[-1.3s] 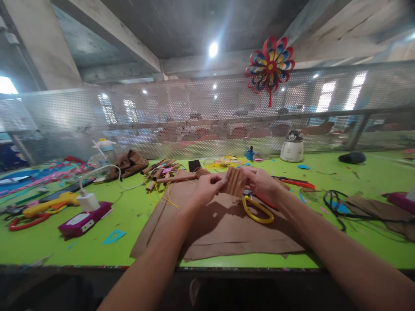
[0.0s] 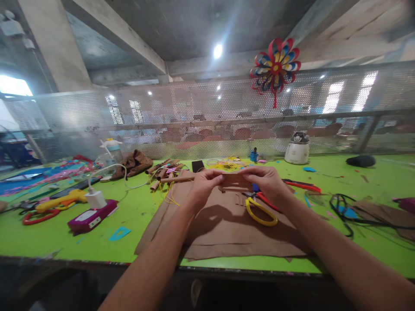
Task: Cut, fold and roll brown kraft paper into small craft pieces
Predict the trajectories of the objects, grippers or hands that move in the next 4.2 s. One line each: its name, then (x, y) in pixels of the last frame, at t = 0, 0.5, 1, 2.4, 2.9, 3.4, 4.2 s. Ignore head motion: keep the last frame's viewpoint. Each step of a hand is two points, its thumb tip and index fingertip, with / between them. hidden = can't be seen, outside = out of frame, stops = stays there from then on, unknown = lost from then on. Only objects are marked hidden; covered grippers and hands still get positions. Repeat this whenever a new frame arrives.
right hand: (244, 177)/(241, 175) (241, 180)/(237, 180) (241, 180)/(236, 178) (239, 180)/(233, 181) (239, 178)/(241, 183) (238, 179)/(240, 183) (239, 182)/(236, 179)

